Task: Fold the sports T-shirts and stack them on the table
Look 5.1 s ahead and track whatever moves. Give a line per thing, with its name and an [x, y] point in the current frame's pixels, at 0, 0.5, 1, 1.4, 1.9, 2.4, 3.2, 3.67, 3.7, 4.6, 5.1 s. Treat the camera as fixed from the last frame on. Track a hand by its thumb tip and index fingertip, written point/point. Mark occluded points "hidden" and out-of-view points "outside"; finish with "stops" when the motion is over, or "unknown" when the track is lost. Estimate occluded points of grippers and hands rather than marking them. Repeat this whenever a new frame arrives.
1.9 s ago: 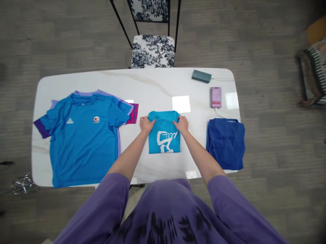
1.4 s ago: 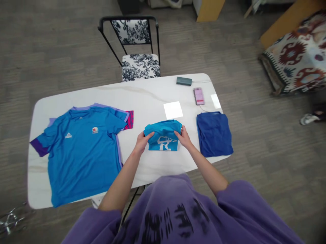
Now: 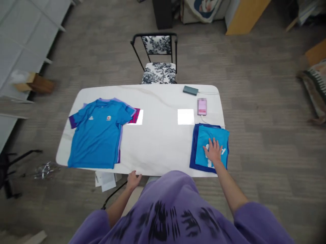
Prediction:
blue sports T-shirt with chest logos: [98, 134] [98, 134] [97, 135] [87, 135] [106, 138] [149, 136] [149, 122] [149, 122] [149, 122] [148, 125] [151, 127]
left hand: [147, 173]/[144, 170] [106, 164]/[105, 163] [99, 166]/[103, 166] [95, 169]/[98, 170] [124, 174]/[125, 174] [173, 168]/[174, 167] [148, 107]/[146, 101] [145, 131]/[143, 124] [145, 133]/[143, 127] [143, 141]/[141, 134] [143, 141]/[140, 134]
right hand: [205, 147]/[210, 140] [145, 150]/[147, 150] unknown

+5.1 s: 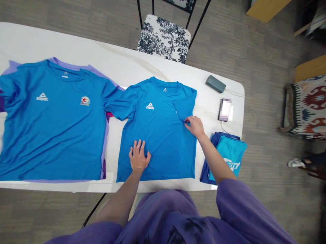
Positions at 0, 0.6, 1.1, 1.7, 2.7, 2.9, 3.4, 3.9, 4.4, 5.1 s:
left hand: [148, 152]/[144, 142] [148, 152]/[144, 142] [149, 152]/[145, 141] [150, 152]/[145, 142] [149, 152]/[144, 142] [152, 154]/[144, 142] [138, 182]/[132, 168] [133, 196]/[127, 184] [147, 112]/[141, 100] [152, 97]/[146, 85]
right hand: [186, 124]/[185, 122] [176, 107]/[179, 106] [213, 99]/[208, 99] [214, 102]/[212, 98] [201, 119]/[206, 111] [189, 155]/[191, 144] [188, 182]/[189, 171] [183, 191]/[184, 180] [199, 115]/[207, 109] [189, 105]/[198, 96]

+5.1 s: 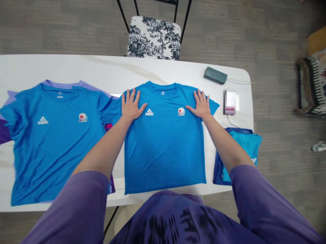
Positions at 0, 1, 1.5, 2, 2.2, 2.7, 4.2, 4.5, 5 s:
blue sports T-shirt with chest logos: [164, 139] [164, 139] [166, 140] [164, 139] [164, 140] [181, 141] [176, 137] [174, 136] [173, 136]
left hand: [147, 103]/[139, 91] [88, 184]/[91, 170] [104, 122]/[98, 120] [94, 111]/[91, 110] [100, 107]/[96, 104] [180, 94]/[176, 97] [149, 133]/[150, 120] stops
right hand: [188, 104]/[196, 92] [165, 212]/[167, 201] [113, 203]/[118, 199] [121, 205]/[121, 202] [126, 210]/[123, 203] [168, 205]/[163, 195] [147, 85]/[148, 85] [145, 86]/[149, 87] [142, 82]/[146, 80]

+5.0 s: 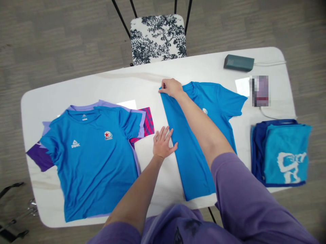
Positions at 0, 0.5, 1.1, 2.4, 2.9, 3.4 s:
blue sports T-shirt with chest logos: [200, 140] [203, 141] [201, 144] [199, 148] [196, 149] [197, 145]
left hand: [176, 143]/[173, 129] [177, 143]/[174, 129] [244, 110]/[239, 105] unknown
right hand: [159, 90]/[162, 86] [190, 167]/[187, 155] [252, 190]/[256, 187] [226, 202]/[225, 200] [213, 188]/[213, 185] [210, 181]/[212, 177]

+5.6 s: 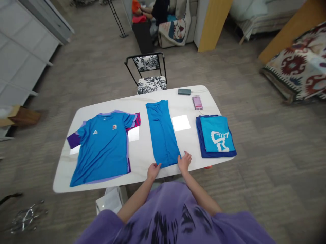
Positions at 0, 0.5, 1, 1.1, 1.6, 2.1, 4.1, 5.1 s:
blue sports T-shirt with chest logos: [162, 134] [155, 147] [150, 139] [153, 134] [159, 128] [158, 127] [215, 130] [204, 125]
left hand: [162, 164]/[159, 167] [154, 188]/[152, 186] [139, 149]/[142, 147] [140, 132]/[141, 131] [150, 121]/[145, 121] [151, 120]/[148, 120] unknown
right hand: [179, 156]/[180, 155] [174, 177]/[174, 176] [165, 144]/[166, 142] [162, 127]/[164, 126] [166, 117]/[170, 116] [164, 117]/[167, 117] [203, 129]/[205, 122] [125, 118]/[127, 116]

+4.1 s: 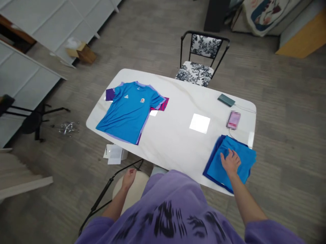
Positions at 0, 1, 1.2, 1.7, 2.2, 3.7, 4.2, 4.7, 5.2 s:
blue sports T-shirt with chest logos: [234, 163] [224, 149] stops
blue sports T-shirt with chest logos: [128, 113] [130, 114] [130, 114] [129, 115] [156, 128] [180, 133] [180, 133] [183, 138] [181, 136]
right hand: [222, 154]/[228, 148] [154, 98]/[157, 96] [155, 97]/[156, 97] [154, 92]/[156, 92] [189, 111]/[191, 107] [196, 113]/[202, 108] [185, 157]/[191, 150] [168, 154]/[173, 150] [144, 149]/[146, 148]

